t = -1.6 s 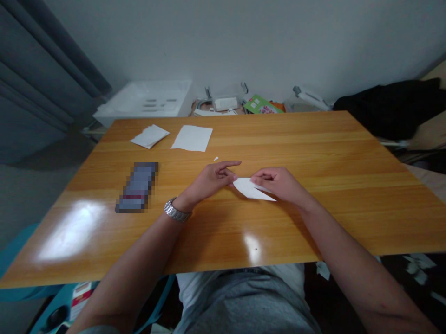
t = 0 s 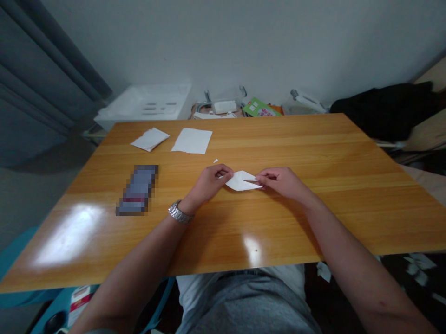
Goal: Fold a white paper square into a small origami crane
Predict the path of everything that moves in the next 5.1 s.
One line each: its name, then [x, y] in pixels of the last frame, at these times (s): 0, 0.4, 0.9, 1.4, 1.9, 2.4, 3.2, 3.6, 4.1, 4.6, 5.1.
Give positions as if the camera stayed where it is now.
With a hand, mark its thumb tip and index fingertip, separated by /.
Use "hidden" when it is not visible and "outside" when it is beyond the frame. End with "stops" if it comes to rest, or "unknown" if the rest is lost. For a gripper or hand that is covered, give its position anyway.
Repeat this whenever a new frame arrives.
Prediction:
folded white origami paper: [242, 181] [244, 190] [242, 186] [241, 175] [244, 176] [244, 184] [246, 187] [246, 187] [245, 185] stops
left hand: [234, 174]/[233, 176] [238, 185]/[241, 181] [239, 180]/[237, 181] [236, 174]/[230, 175] [241, 180]/[233, 182] [245, 183]/[240, 174] [244, 182]/[244, 182] [244, 182]/[244, 182] [239, 180]/[241, 178] stops
right hand: [256, 179]/[255, 184] [257, 181]/[255, 185] [258, 175]/[255, 182] [248, 180]/[245, 176] [249, 176]/[246, 172] [251, 180]/[245, 182] [250, 179]/[247, 183] [248, 179]/[246, 182] [249, 179]/[244, 177] stops

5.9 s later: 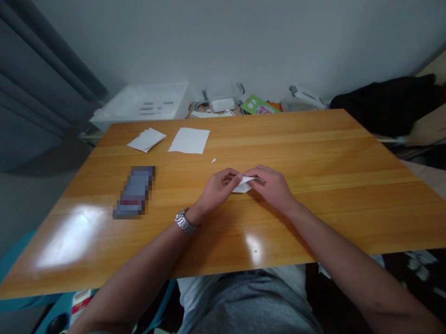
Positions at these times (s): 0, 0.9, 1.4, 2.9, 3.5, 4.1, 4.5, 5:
right hand: [249, 179]/[243, 179] [249, 176]/[246, 171] [249, 175]/[248, 172] [247, 176]/[250, 171] [248, 175]/[249, 178] [247, 178]/[247, 182] [252, 169]/[247, 178] [247, 178]/[248, 181]

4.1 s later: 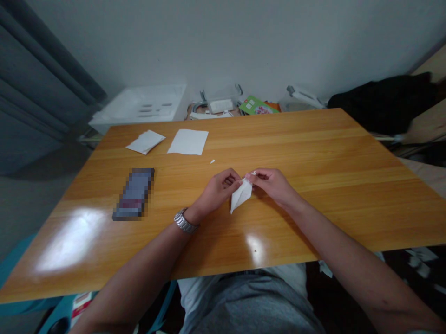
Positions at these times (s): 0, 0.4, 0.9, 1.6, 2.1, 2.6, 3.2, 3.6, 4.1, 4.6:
folded white origami paper: [242, 191] [242, 189] [240, 190] [240, 189] [240, 189] [239, 190] [235, 181] [241, 170] [243, 176] [241, 180]
left hand: [244, 182]/[240, 184] [243, 181]/[239, 184] [244, 180]/[239, 182] [242, 177]/[239, 177] [239, 173]/[237, 176] [239, 173]/[234, 179] [231, 167]/[227, 175] [233, 170]/[230, 170] [242, 179]/[236, 176] [245, 185]/[239, 180]
right hand: [246, 178]/[246, 182] [251, 169]/[246, 178] [246, 178]/[247, 181] [241, 189]/[243, 187] [240, 186]/[243, 191] [240, 186]/[242, 191] [238, 194]/[239, 193] [252, 172]/[254, 170] [253, 169]/[255, 170] [249, 172]/[252, 175]

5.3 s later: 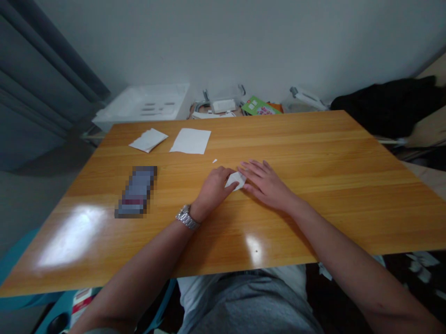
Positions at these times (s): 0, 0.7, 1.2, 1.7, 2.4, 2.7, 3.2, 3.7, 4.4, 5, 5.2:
left hand: [237, 183]/[237, 176] [237, 200]/[242, 187] [231, 210]/[233, 190] [230, 210]/[234, 190] [223, 203]/[228, 186] [219, 205]/[222, 188] [230, 203]/[234, 189] [234, 189]/[236, 181] [233, 188]/[236, 183] [235, 186]/[234, 184] [235, 184]/[234, 183]
right hand: [244, 186]/[236, 170] [241, 194]/[234, 177] [240, 196]/[234, 176] [247, 185]/[243, 168] [237, 197]/[234, 173] [236, 198]/[235, 174] [233, 193]/[234, 173] [240, 181]/[236, 178] [241, 183]/[238, 183] stops

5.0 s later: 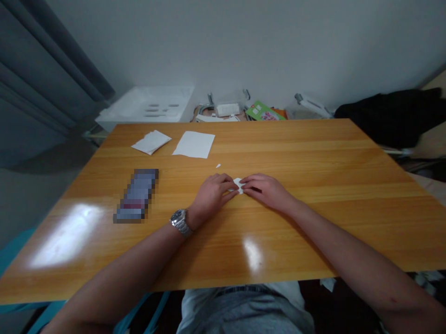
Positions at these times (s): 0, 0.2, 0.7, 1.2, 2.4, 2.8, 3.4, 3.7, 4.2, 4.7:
left hand: [238, 192]/[238, 190] [238, 190]/[237, 189] [237, 188]/[235, 189] [238, 186]/[236, 186] [236, 194]/[240, 186] [235, 195]/[241, 185] [228, 196]/[235, 188] [230, 196]/[235, 187] [235, 200]/[240, 188] [233, 198]/[238, 186]
right hand: [245, 190]/[241, 193] [243, 191]/[240, 191] [243, 186]/[242, 190] [243, 185]/[242, 188] [247, 193]/[240, 186] [246, 197]/[240, 186] [248, 196]/[243, 185] [250, 198]/[244, 187] [246, 199]/[243, 184] [248, 205]/[239, 193]

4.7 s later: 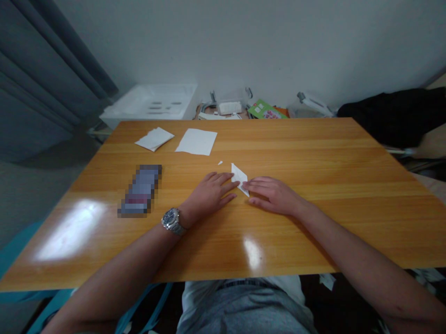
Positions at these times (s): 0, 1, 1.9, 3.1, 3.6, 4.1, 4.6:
left hand: [235, 195]/[240, 183] [235, 196]/[238, 186] [231, 190]/[238, 184] [242, 193]/[241, 191] [240, 189]/[240, 187] stops
right hand: [250, 202]/[241, 190] [252, 193]/[246, 188] [251, 192]/[242, 188] [247, 190]/[246, 193] [246, 188]/[245, 189] [246, 187]/[245, 188] [248, 193]/[246, 192]

